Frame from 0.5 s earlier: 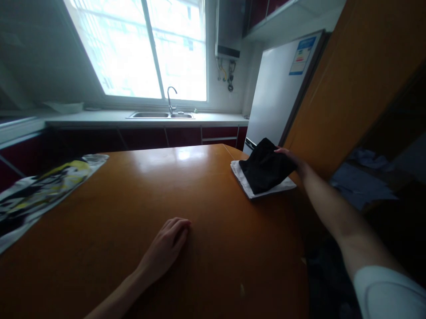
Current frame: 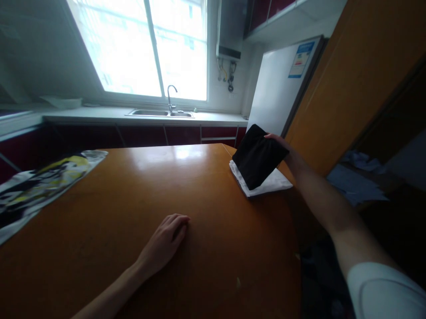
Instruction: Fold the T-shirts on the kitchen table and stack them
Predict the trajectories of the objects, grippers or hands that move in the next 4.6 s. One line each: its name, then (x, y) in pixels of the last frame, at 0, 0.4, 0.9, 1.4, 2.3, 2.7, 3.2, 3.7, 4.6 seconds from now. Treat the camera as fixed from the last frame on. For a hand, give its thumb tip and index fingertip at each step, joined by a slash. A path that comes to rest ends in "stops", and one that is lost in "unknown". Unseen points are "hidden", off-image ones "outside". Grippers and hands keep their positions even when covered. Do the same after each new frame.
folded black T-shirt: (258, 156) (263, 169) (262, 170) (264, 173) (258, 173) (263, 178) stops
black T-shirt with LIFE lettering and yellow print: (40, 188) (40, 188) (40, 188) (40, 188) (40, 188) (40, 188) (40, 188) (40, 188) (20, 204)
left hand: (187, 224)/(190, 222) (187, 226)/(191, 223) (186, 226)/(190, 222) (186, 226)/(191, 221) (186, 227)/(192, 222) (180, 228)/(187, 222) (166, 217)/(166, 205) (5, 217)/outside outside
right hand: (263, 137)/(259, 135) (271, 155)/(268, 155) (272, 156)/(269, 152) (269, 158)/(270, 156) (270, 166)/(271, 164) (216, 173)/(213, 166) (193, 203)/(196, 195) stops

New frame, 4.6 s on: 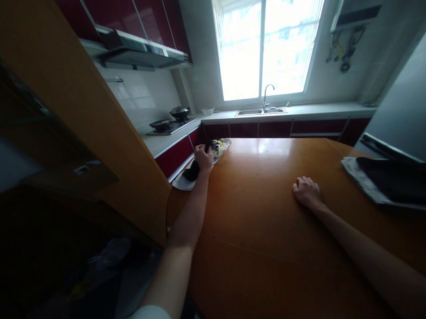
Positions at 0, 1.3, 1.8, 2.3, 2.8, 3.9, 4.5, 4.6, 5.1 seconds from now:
black T-shirt with LIFE lettering and yellow print: (203, 158) (273, 173) (270, 171) (280, 174) (270, 177) (271, 174) (271, 175) (271, 174) (278, 183)
left hand: (209, 147)/(208, 146) (279, 182)/(280, 185) (249, 179)/(246, 180) (260, 186)/(261, 177) (228, 167)/(230, 163) (226, 164)/(225, 165) (228, 171)/(231, 169) (229, 173)/(233, 172) (232, 173)/(235, 171)
right hand: (295, 184)/(297, 180) (308, 176)/(306, 170) (282, 184)/(283, 191) (279, 189)/(278, 185) (295, 187)/(287, 180) (272, 195)/(270, 196) (279, 196)/(274, 194) (281, 195)/(276, 192) (353, 218)/(355, 220)

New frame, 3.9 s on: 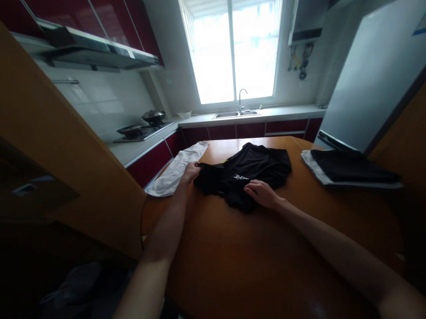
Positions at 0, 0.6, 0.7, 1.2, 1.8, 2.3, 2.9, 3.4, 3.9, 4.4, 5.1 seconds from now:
black T-shirt with LIFE lettering and yellow print: (245, 172) (245, 173) (245, 172) (250, 179) (263, 180) (261, 197) (257, 213) (257, 213) (251, 208) (255, 204) (254, 197)
left hand: (203, 167)/(203, 168) (205, 173)/(209, 171) (207, 175)/(210, 173) (210, 174)/(213, 173) (224, 210)/(230, 203) (218, 226)/(226, 221) (203, 238)/(208, 216) (212, 177)/(212, 175) (220, 158)/(217, 160) (218, 155)/(216, 154) (222, 149)/(219, 148)
right hand: (245, 191)/(244, 192) (252, 191)/(248, 189) (253, 190)/(249, 188) (307, 200)/(308, 201) (288, 221)/(283, 217) (315, 229)/(309, 233) (311, 228)/(307, 205) (283, 171)/(280, 170) (263, 162)/(264, 163) (277, 152)/(280, 151) (274, 143)/(276, 140)

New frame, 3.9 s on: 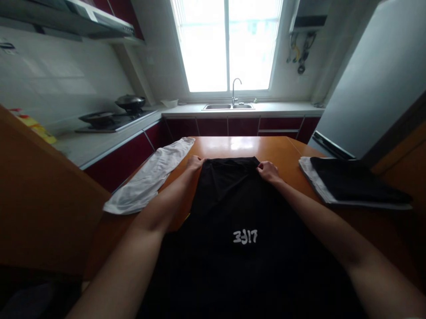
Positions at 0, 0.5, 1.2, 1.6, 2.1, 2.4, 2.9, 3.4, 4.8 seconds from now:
black T-shirt with LIFE lettering and yellow print: (241, 230) (245, 224) (245, 217) (245, 213) stops
left hand: (207, 161)/(203, 163) (205, 156)/(203, 155) (210, 150)/(206, 148) (209, 148)/(205, 146) (225, 158)/(221, 153) (235, 158)/(232, 152) (243, 163)/(241, 156) (232, 204)/(236, 188) (216, 230)/(215, 205)
right hand: (256, 168)/(258, 169) (272, 156)/(276, 156) (271, 147)/(272, 142) (274, 143)/(275, 141) (259, 154)/(263, 150) (249, 157)/(252, 151) (244, 162)/(246, 154) (258, 199)/(253, 185) (282, 236)/(285, 215)

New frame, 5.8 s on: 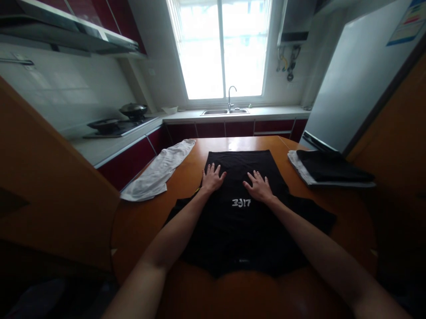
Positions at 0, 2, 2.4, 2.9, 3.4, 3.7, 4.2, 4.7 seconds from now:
left hand: (225, 172)/(219, 165) (208, 156)/(206, 155) (221, 155)/(218, 152) (226, 156)/(221, 152) (225, 157)/(221, 152) (226, 153)/(222, 148) (235, 203)/(239, 188) (241, 233)/(246, 211)
right hand: (244, 182)/(249, 173) (260, 179)/(265, 173) (260, 178)/(265, 173) (260, 163)/(265, 159) (253, 154)/(260, 150) (250, 149)/(256, 145) (245, 191)/(243, 179) (247, 215)/(244, 200)

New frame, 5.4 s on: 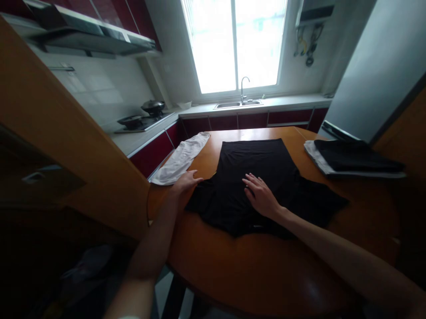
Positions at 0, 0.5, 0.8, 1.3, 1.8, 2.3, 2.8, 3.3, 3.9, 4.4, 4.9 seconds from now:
left hand: (203, 179)/(199, 172) (205, 187)/(201, 183) (206, 186)/(200, 184) (205, 176)/(203, 175) (225, 175)/(226, 170) (227, 179)/(232, 179) (227, 180)/(230, 176) (230, 177)/(230, 176) (230, 176)/(233, 172) (233, 188)/(233, 177) (234, 188)/(238, 177)
right hand: (245, 192)/(240, 183) (238, 211)/(232, 198) (239, 208)/(232, 200) (238, 205)/(232, 200) (235, 206)/(230, 194) (234, 202)/(230, 199) (239, 202)/(235, 202) (240, 202)/(235, 202) (240, 202)/(236, 201) (234, 210)/(229, 197) (240, 201)/(234, 197)

